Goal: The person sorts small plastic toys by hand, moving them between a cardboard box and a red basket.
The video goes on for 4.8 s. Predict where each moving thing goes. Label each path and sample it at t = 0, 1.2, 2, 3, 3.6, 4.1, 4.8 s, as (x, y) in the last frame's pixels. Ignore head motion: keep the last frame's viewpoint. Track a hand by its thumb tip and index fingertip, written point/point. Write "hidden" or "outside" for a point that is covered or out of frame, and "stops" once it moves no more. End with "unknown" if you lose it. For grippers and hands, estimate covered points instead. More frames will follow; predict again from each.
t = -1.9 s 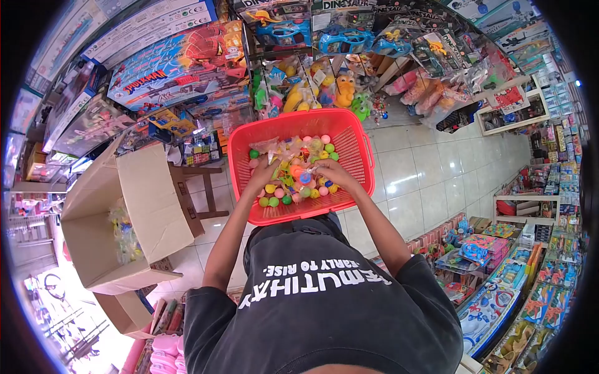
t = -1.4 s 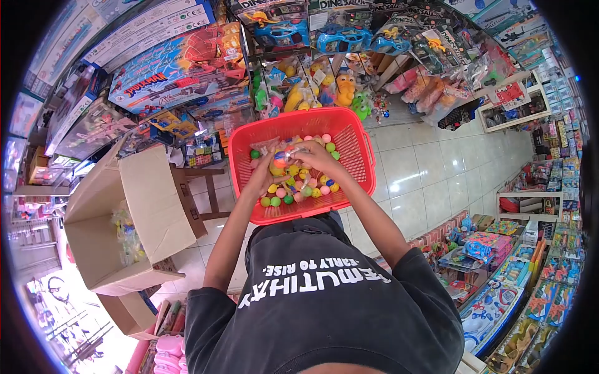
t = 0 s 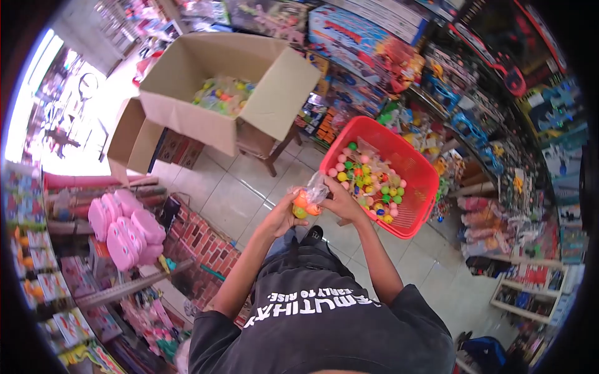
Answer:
orange ball toy in clear bag: (308, 200) (159, 153) (199, 72) (186, 120) stops
yellow ball toy in clear bag: (299, 211) (149, 153) (159, 64) (152, 55) (155, 54) (173, 65) hidden
left hand: (297, 190)/(309, 191) (145, 147)/(156, 142) (157, 62)/(165, 60) (152, 57)/(155, 50) (154, 56)/(155, 52) (171, 66)/(172, 59) (186, 88)/(191, 81)
right hand: (315, 203)/(313, 185) (157, 156)/(163, 148) (201, 67)/(200, 63) (189, 121)/(184, 116) (189, 98)/(187, 95) (180, 68)/(179, 59) (189, 97)/(194, 96)

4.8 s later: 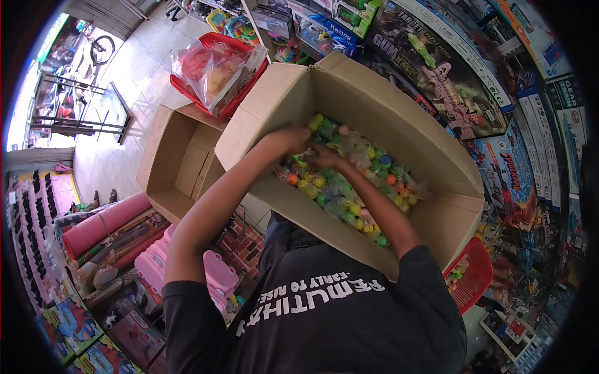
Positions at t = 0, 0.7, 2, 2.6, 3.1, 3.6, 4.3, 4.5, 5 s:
left hand: (301, 149)/(307, 134) (294, 164)/(293, 162) (279, 220)/(280, 219) (324, 255)/(321, 252) (393, 295)/(394, 291) (464, 279)/(464, 277) (441, 274)/(448, 269) (436, 276)/(443, 270) (437, 271)/(444, 267)
right hand: (302, 160)/(303, 151) (301, 177)/(303, 166) (316, 254)/(317, 252) (359, 293)/(357, 293) (380, 305)/(379, 302) (461, 316)/(459, 312) (437, 282)/(438, 273) (434, 282)/(437, 271) (461, 264)/(463, 260)

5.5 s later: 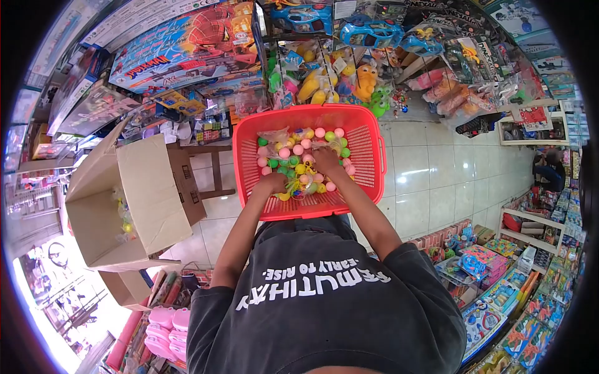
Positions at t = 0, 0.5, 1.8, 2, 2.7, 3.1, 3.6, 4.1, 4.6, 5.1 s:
pink ball toy in clear bag: hidden (322, 157) (260, 163) (258, 163) (254, 168) (254, 166) (257, 168) (265, 177) (280, 199) (262, 254)
green ball toy in clear bag: hidden (277, 174) (277, 174) (277, 174) (277, 174) (277, 174) (285, 171) (292, 174) (320, 207) (272, 298)
left hand: (283, 194)/(286, 187) (279, 206)/(287, 188) (251, 162)/(258, 156) (245, 159)/(257, 154) (242, 162)/(254, 157) (243, 164)/(254, 157) (255, 166)/(260, 159) (258, 173)/(266, 167) (270, 202)/(263, 186) (266, 256)/(256, 239)
right hand: (314, 162)/(316, 155) (327, 165)/(328, 157) (290, 181)/(279, 173) (290, 176)/(282, 168) (287, 180)/(286, 174) (284, 180)/(283, 162) (295, 173)/(295, 164) (302, 172)/(303, 166) (326, 175)/(325, 173) (283, 250)/(271, 249)

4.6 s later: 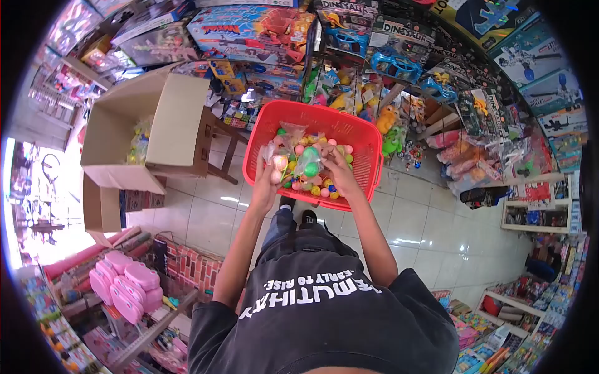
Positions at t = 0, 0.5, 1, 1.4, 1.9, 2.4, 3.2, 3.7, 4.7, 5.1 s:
pink ball toy in clear bag: (278, 165) (242, 205) (169, 233) (145, 242) (98, 206) (78, 172) (76, 143) (77, 141) (91, 120) (113, 118)
green ball toy in clear bag: (310, 163) (220, 231) (119, 263) (88, 269) (50, 209) (49, 151) (102, 137) (104, 146) hidden hidden
left hand: (269, 162)/(269, 151) (245, 205)/(243, 189) (166, 229)/(171, 218) (140, 236)/(146, 227) (94, 207)/(98, 198) (73, 173)/(78, 166) (73, 142)/(77, 138) (74, 141)/(79, 136) (86, 115)/(92, 113) (110, 117)/(114, 107)
right hand: (324, 160)/(324, 157) (263, 204)/(253, 199) (180, 234)/(170, 227) (142, 238)/(135, 235) (99, 196)/(101, 191) (93, 150)/(94, 142) (130, 148)/(132, 144) (136, 153)/(132, 147) (92, 127)/(93, 118) (114, 123)/(117, 119)

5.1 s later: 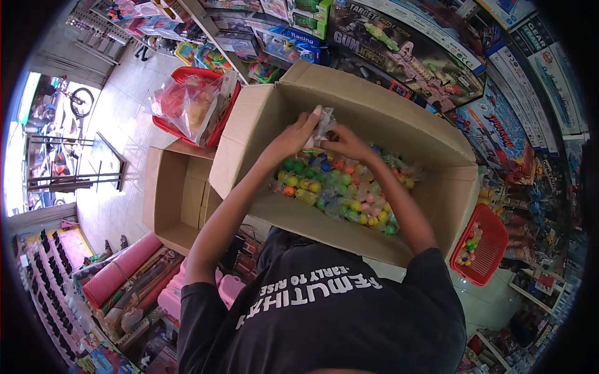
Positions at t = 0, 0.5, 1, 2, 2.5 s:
pink ball toy in clear bag: (316, 132) (328, 143) (300, 153) hidden hidden
left hand: (314, 130)/(318, 110) (301, 159)/(300, 156) (285, 177)/(284, 172) (290, 172)/(293, 168) (295, 180)/(301, 170)
right hand: (321, 146)/(318, 134) (332, 144)/(331, 135) (298, 154)/(302, 148) (305, 167)/(304, 161) (330, 197)/(322, 181)

